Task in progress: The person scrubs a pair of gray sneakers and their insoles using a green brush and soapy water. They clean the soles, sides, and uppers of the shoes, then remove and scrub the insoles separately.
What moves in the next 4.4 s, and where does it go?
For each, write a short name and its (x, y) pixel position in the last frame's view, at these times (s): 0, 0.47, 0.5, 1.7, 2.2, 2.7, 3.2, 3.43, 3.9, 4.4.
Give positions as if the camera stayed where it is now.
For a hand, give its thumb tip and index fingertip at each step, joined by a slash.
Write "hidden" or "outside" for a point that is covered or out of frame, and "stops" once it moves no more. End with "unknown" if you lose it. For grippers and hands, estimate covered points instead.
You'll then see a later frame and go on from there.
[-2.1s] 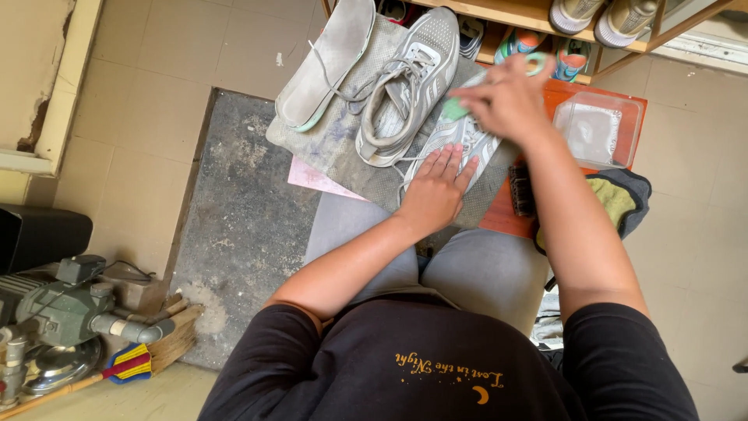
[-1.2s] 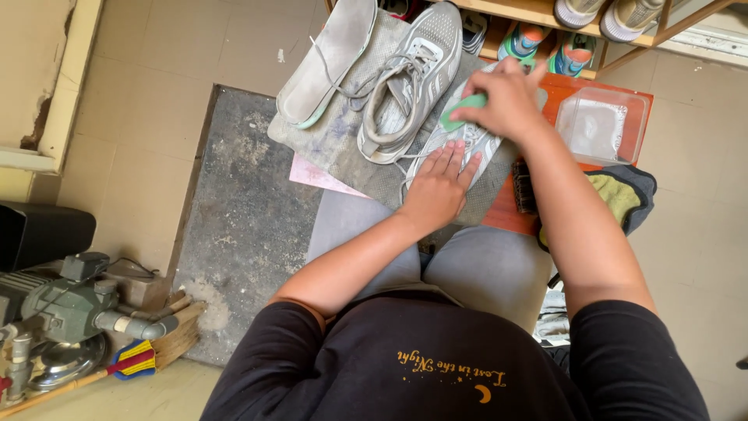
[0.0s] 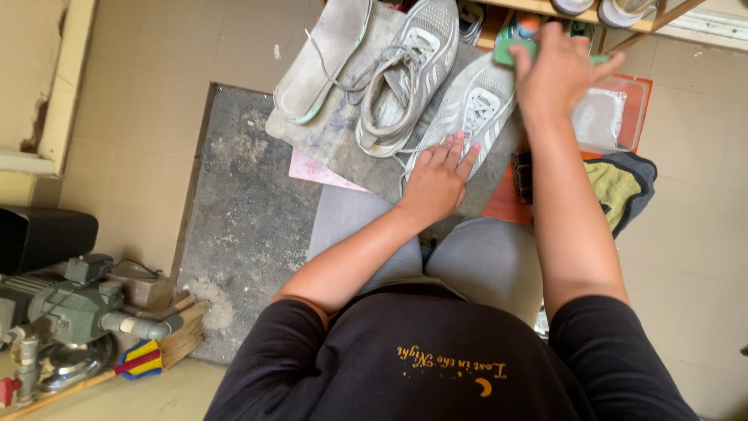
green scrub brush with white bristles: (541, 55) (526, 168) (522, 170) (535, 224) (516, 133) (491, 128) (494, 88) (494, 69) (620, 104) (605, 116)
left hand: (463, 183)/(478, 144) (467, 186)/(470, 147) (469, 185)/(469, 148) (511, 128)/(498, 136) (488, 46)/(486, 57) (419, 40)/(432, 53) (460, 64)/(462, 69) (490, 83)/(466, 71) (440, 80)/(452, 82) (464, 90)/(464, 90)
right hand: (511, 47)/(541, 41) (511, 166)/(530, 144) (508, 171)/(527, 148) (522, 230)/(535, 209) (475, 142)/(501, 111) (464, 133)/(477, 135) (462, 95)/(467, 72) (487, 89)/(502, 64) (617, 115)/(622, 86) (590, 120)/(601, 113)

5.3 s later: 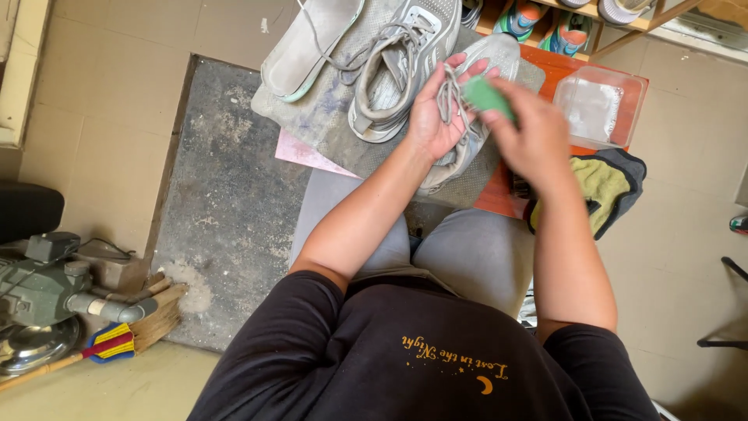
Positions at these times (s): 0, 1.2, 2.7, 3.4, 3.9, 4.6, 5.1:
green scrub brush with white bristles: (503, 113) (465, 108) (479, 113) (548, 101) (575, 115) (537, 108) (500, 107)
left hand: (442, 62)/(464, 61) (462, 66)/(472, 40) (462, 60)/(501, 61) (516, 97)/(525, 99) (491, 102)/(489, 123) (465, 106)/(478, 75) (436, 111)/(442, 120)
right hand: (492, 111)/(496, 81) (463, 107)/(470, 83) (476, 114)/(483, 93) (541, 102)/(553, 80) (588, 101)/(576, 100) (533, 106)/(552, 78) (497, 108)/(514, 83)

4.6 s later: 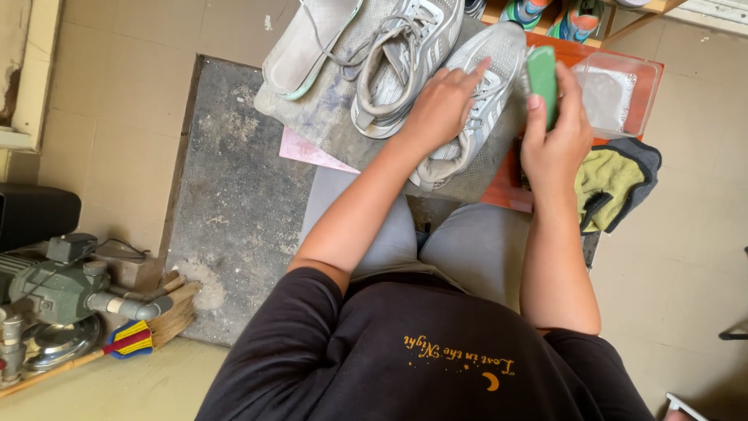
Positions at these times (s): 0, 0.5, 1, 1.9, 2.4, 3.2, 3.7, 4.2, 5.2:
green scrub brush with white bristles: (543, 96) (506, 96) (553, 84) (552, 89) (538, 100) (500, 114) (530, 95) (572, 90) (555, 155)
left hand: (470, 96)/(483, 64) (440, 102)/(447, 112) (467, 95)/(461, 102) (481, 109)/(468, 110) (477, 116)/(478, 88) (479, 118)/(474, 95) (479, 118)/(477, 87) (478, 118)/(478, 86) (484, 97)/(467, 109)
right hand: (539, 94)/(559, 65) (503, 97)/(520, 71) (544, 84)/(566, 54) (531, 99)/(549, 74) (525, 107)/(539, 80) (502, 114)/(513, 86) (525, 103)/(536, 79) (561, 93)/(574, 70) (558, 158)/(567, 138)

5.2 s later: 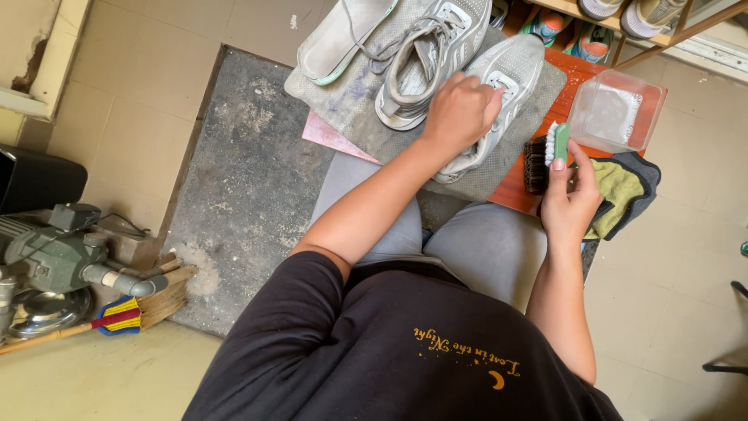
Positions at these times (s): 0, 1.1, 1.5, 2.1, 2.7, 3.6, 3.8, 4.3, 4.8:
green scrub brush with white bristles: (560, 158) (586, 151) (587, 153) (583, 150) (536, 157) (566, 125) (565, 133) (566, 134) (552, 142)
gray sneaker with white stripes: (489, 105) (487, 102) (486, 107) (486, 112) (483, 112) (498, 97) (500, 97) (507, 100) (507, 107)
left hand: (500, 97)/(483, 108) (516, 166)/(500, 170) (503, 152)/(507, 157) (480, 94)/(508, 75) (460, 167)/(440, 166) (506, 95)/(490, 109) (521, 98)/(502, 111) (539, 104)/(513, 119) (544, 108)/(516, 126)
right hand: (563, 160)/(572, 143) (591, 160)/(597, 141) (591, 161)/(599, 143) (588, 158)/(596, 141) (538, 161)/(545, 143) (520, 120)/(534, 114) (506, 133)/(536, 128) (503, 142)/(541, 129) (496, 145)/(554, 130)

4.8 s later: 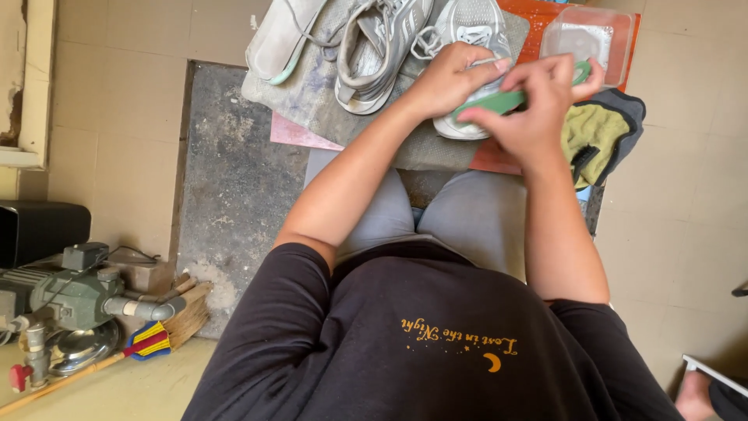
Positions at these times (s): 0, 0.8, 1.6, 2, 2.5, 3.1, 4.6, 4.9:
green scrub brush with white bristles: (521, 96) (522, 98) (530, 91) (575, 66) (559, 81) (634, 59) (570, 7) (563, 26)
gray sneaker with white stripes: (471, 67) (476, 68) (476, 64) (478, 62) (478, 63) (500, 48) outside outside
left hand: (505, 61)/(481, 86) (508, 61)/(488, 87) (505, 61)/(484, 85) (503, 59)/(492, 84) (522, 62)/(500, 82) (545, 22)/(528, 41) (487, 7)/(481, 10) (497, 18)/(485, 31)
right hand: (463, 110)/(522, 82) (476, 105)/(536, 74) (483, 109)/(549, 75) (501, 84)/(577, 59) (484, 103)/(555, 77) (540, 61)/(633, 52) (549, 10)/outside (557, 14)/outside

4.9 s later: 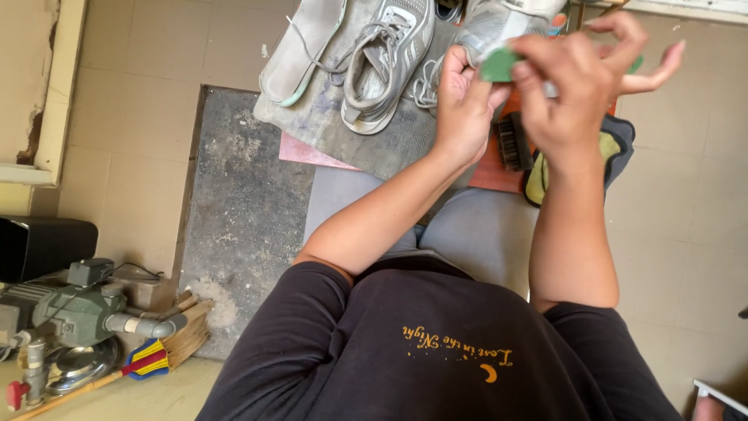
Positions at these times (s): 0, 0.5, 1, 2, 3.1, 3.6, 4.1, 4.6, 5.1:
green scrub brush with white bristles: (549, 63) (572, 70) (576, 69) (601, 52) (588, 60) (567, 82) (606, 57) (611, 73) (592, 98)
gray sneaker with white stripes: (503, 29) (505, 32) (503, 32) (507, 33) (507, 73) (504, 94) (516, 113) (515, 129) (513, 135)
left hand: (490, 56)/(479, 67) (492, 58)/(481, 67) (490, 60)/(481, 67) (485, 62)/(481, 70) (472, 24)/(466, 21) (522, 44)/(515, 32) (528, 66)/(512, 38) (524, 70)/(515, 99) (528, 71)/(512, 99)
right hand: (544, 53)/(532, 31) (514, 65)/(535, 51) (509, 71)/(549, 59) (522, 57)/(564, 44) (620, 34)/(587, 65) (526, 73)/(578, 51) (545, 82)/(584, 38) (562, 92)/(604, 46) (547, 95)/(596, 60)

